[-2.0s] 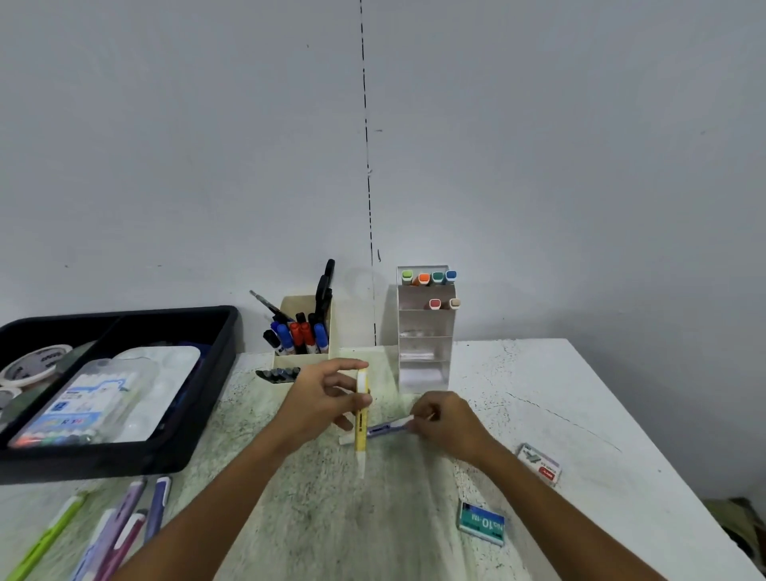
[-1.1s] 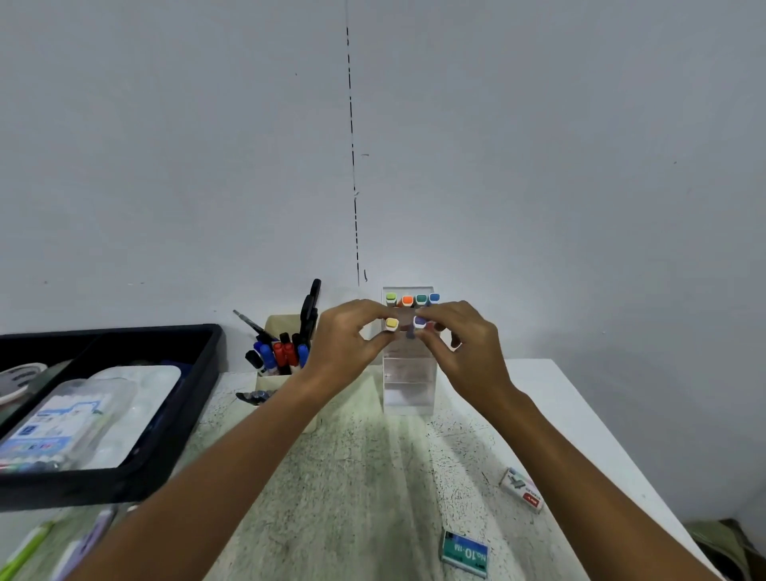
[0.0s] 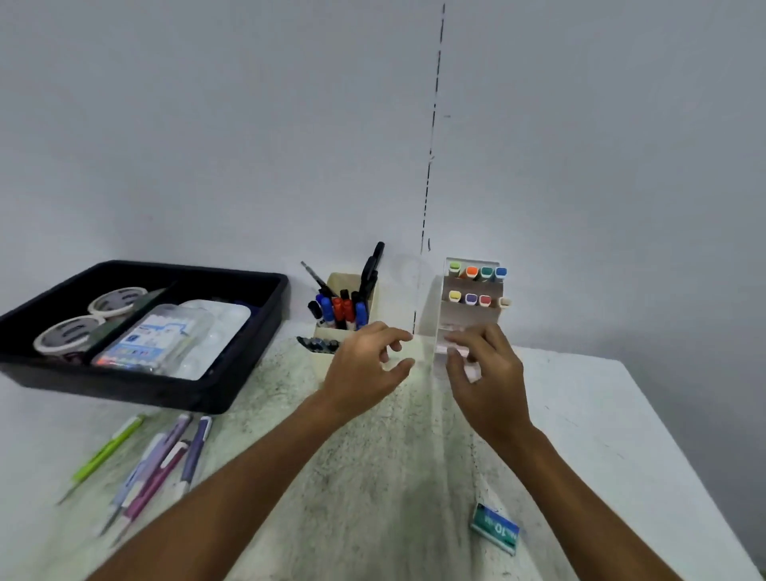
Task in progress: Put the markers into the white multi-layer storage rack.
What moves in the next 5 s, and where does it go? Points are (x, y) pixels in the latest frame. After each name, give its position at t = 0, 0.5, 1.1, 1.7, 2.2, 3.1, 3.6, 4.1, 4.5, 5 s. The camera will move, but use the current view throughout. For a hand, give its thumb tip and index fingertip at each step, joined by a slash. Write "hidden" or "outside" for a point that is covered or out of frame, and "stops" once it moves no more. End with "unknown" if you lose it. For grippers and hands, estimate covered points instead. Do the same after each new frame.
magenta marker: (153, 484) (134, 499) (116, 513) (160, 504) (426, 341) (474, 329) stops
dark purple marker: (194, 453) (194, 453) (209, 469) (284, 442) (487, 351) (491, 333) stops
pale blue marker: (135, 477) (135, 477) (135, 477) (135, 477) (135, 477) (135, 477) (135, 477) (134, 478) (134, 479) (141, 492)
lilac marker: (158, 459) (158, 459) (158, 459) (158, 459) (158, 459) (158, 459) (158, 459) (158, 459) (147, 470) (207, 469)
left hand: (414, 360)/(411, 337) (176, 451)/(184, 447) (168, 478)/(191, 446) (218, 458)/(224, 444) (423, 338)/(425, 325) (471, 332)/(478, 321) (388, 402)/(389, 385) (151, 438)/(161, 439) (131, 463)/(158, 431) (187, 453)/(185, 449)
right hand: (449, 345)/(448, 335) (252, 436)/(229, 421) (233, 440)/(223, 428) (307, 439)/(301, 428) (490, 355)/(489, 344) (488, 336)/(492, 319) (443, 395)/(440, 392) (220, 427)/(215, 422) (180, 438)/(167, 423) (241, 464)/(241, 454)

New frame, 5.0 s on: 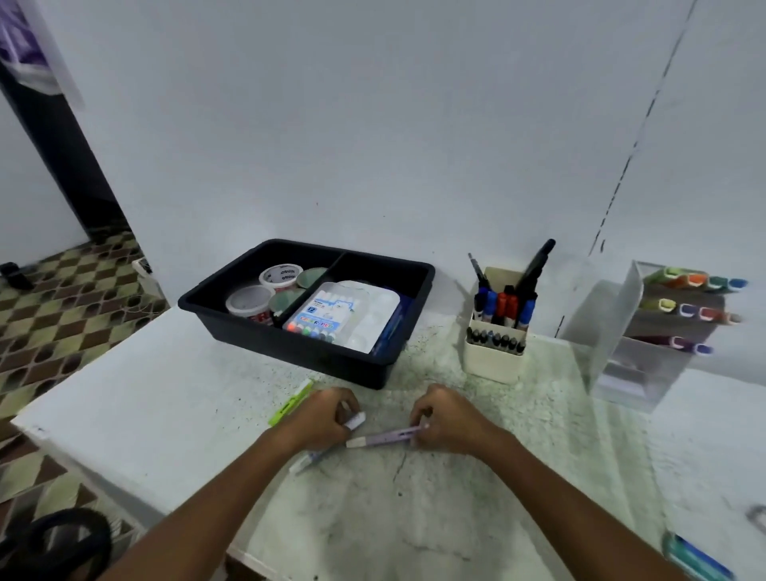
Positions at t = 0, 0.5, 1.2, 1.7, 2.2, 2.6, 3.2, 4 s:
pale blue marker: (326, 446) (498, 426) (672, 319) (651, 334) stops
lilac marker: (387, 437) (594, 426) (760, 343) (690, 343) (674, 342) stops
lime green marker: (291, 404) (291, 404) (291, 404) (291, 404) (291, 404) (291, 404) (305, 398) (624, 351)
left hand: (361, 419)/(358, 415) (515, 412)/(523, 397) (670, 327)/(679, 313) (649, 337)/(652, 320) (625, 358)/(625, 336) (475, 415)/(476, 402) (309, 396)/(303, 386) (622, 362)/(630, 349)
right hand: (410, 439)/(408, 429) (586, 414)/(593, 406) (748, 352)/(748, 324) (690, 350)/(688, 330) (651, 365)/(651, 352) (502, 413)/(490, 393) (384, 413)/(374, 396) (697, 415)/(685, 399)

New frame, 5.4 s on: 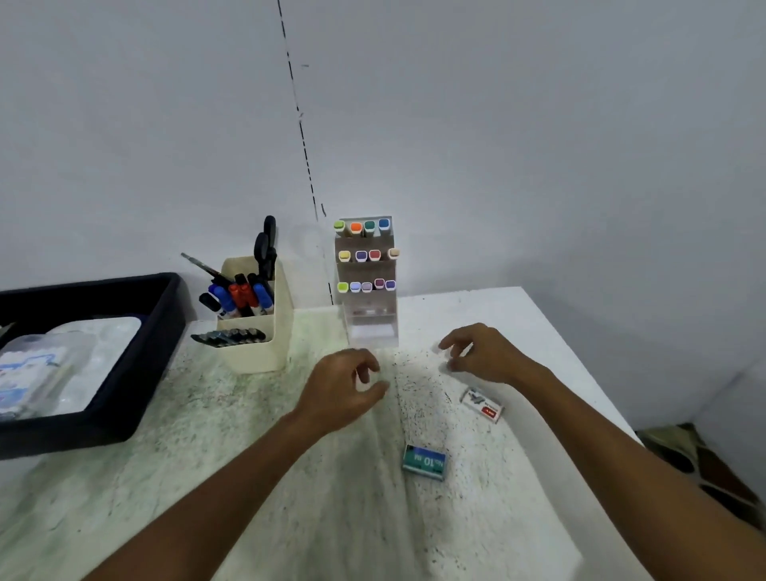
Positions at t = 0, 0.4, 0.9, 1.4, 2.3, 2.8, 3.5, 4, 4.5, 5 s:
green and blue staple box: (424, 461) (428, 454) (343, 404) (356, 349) (359, 310) stops
white and red small box: (481, 405) (467, 403) (382, 397) (378, 352) (372, 309) stops
left hand: (392, 382)/(378, 371) (455, 467)/(419, 423) (351, 416)/(344, 388) (355, 371)/(349, 347) (355, 324)/(352, 317) (321, 272)/(321, 260) (355, 204)/(350, 251) (359, 211)/(360, 248) (361, 221)/(370, 244) (361, 212)/(361, 227)
right hand: (444, 366)/(440, 350) (463, 420)/(460, 380) (375, 402)/(373, 380) (376, 378)/(378, 350) (378, 319)/(373, 314) (423, 263)/(412, 253) (384, 212)/(381, 230) (386, 211)/(382, 233) (388, 213)/(384, 234) (393, 213)/(388, 223)

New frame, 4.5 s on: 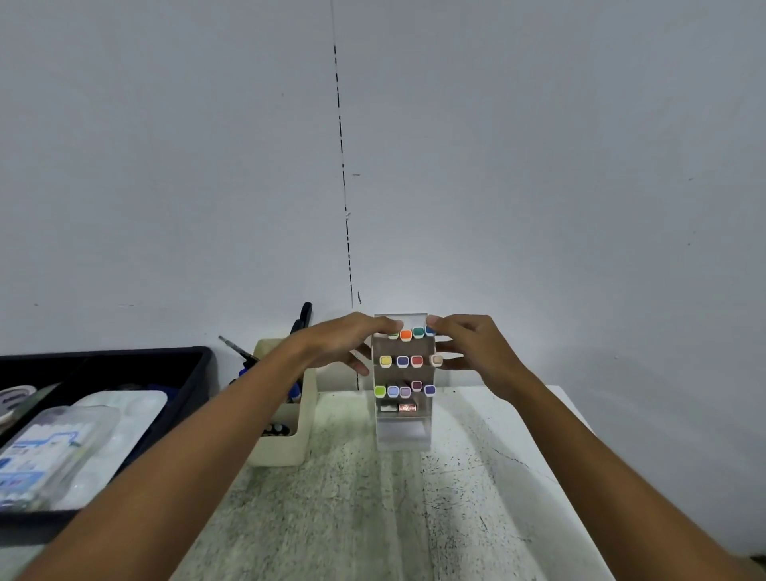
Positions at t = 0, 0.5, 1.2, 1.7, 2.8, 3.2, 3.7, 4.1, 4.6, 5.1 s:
left hand: (400, 321)/(407, 343) (402, 315)/(400, 327) (405, 333)/(398, 316) (385, 374)/(380, 355) (390, 357)/(399, 355) (393, 357)/(396, 355) (403, 355)/(403, 353) (403, 352)/(400, 355) (440, 384)/(438, 363) (423, 406)/(415, 351)
right hand: (428, 315)/(422, 334) (433, 315)/(427, 324) (429, 330)/(420, 311) (444, 367)/(442, 350) (434, 358)/(431, 356) (431, 360)/(437, 350) (420, 355)/(434, 344) (418, 354)/(434, 345) (427, 352)/(432, 351) (433, 352)/(441, 350)

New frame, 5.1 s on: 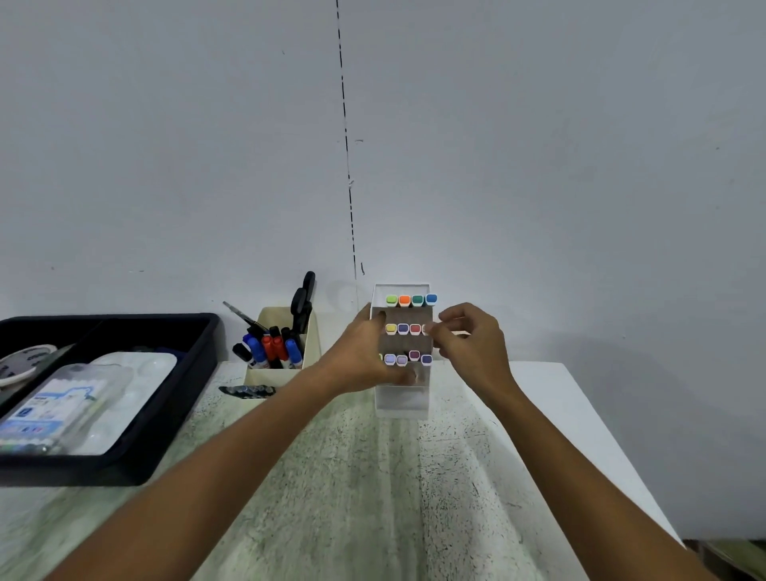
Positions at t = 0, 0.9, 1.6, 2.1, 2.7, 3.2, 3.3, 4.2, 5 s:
left hand: (418, 374)/(412, 321) (385, 377)/(380, 348) (379, 367)/(375, 347) (379, 365)/(379, 350) (392, 358)/(393, 342) (393, 360)/(393, 345) (394, 358)/(395, 345) (391, 353)/(394, 346) (378, 354)/(380, 348)
right hand: (430, 323)/(439, 320) (422, 362)/(421, 348) (436, 351)/(437, 342) (437, 354)/(435, 343) (426, 357)/(435, 343) (413, 355)/(428, 335) (411, 355)/(430, 334) (396, 354)/(425, 335) (422, 347)/(426, 338)

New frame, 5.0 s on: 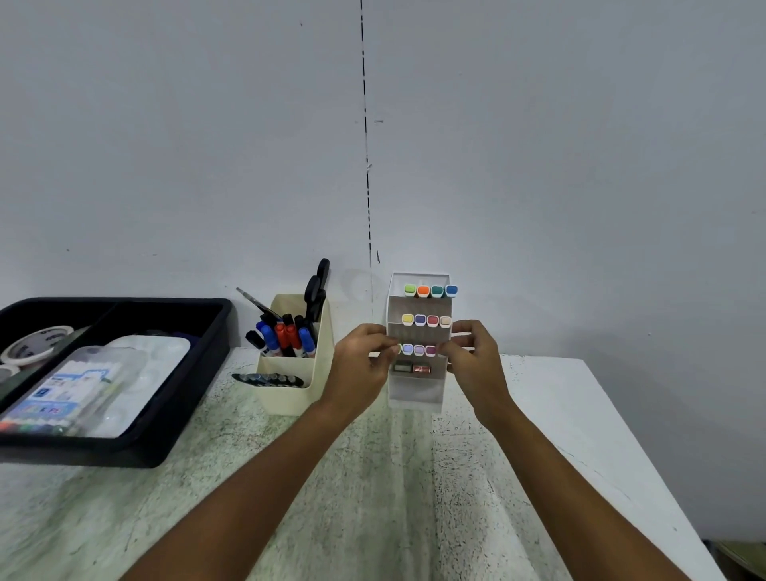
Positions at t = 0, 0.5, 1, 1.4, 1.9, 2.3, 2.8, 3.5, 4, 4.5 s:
white multi-layer storage rack: (419, 343) (419, 343) (419, 343) (419, 343) (419, 343) (419, 343) (419, 343) (415, 347) (412, 343) (375, 347)
left hand: (394, 346)/(397, 340) (407, 383)/(404, 345) (409, 382)/(416, 350) (419, 388)/(425, 337) (395, 354)/(397, 345) (393, 354)/(399, 343) (387, 378)/(398, 348) (400, 394)/(408, 328) (427, 434)/(394, 359) (387, 435)/(358, 364)
right hand: (440, 340)/(445, 331) (439, 344)/(442, 336) (447, 355)/(445, 340) (446, 352)/(443, 338) (442, 354)/(439, 335) (441, 356)/(438, 336) (439, 355)/(435, 334) (440, 357)/(438, 333) (419, 418)/(433, 353) (390, 412)/(400, 359)

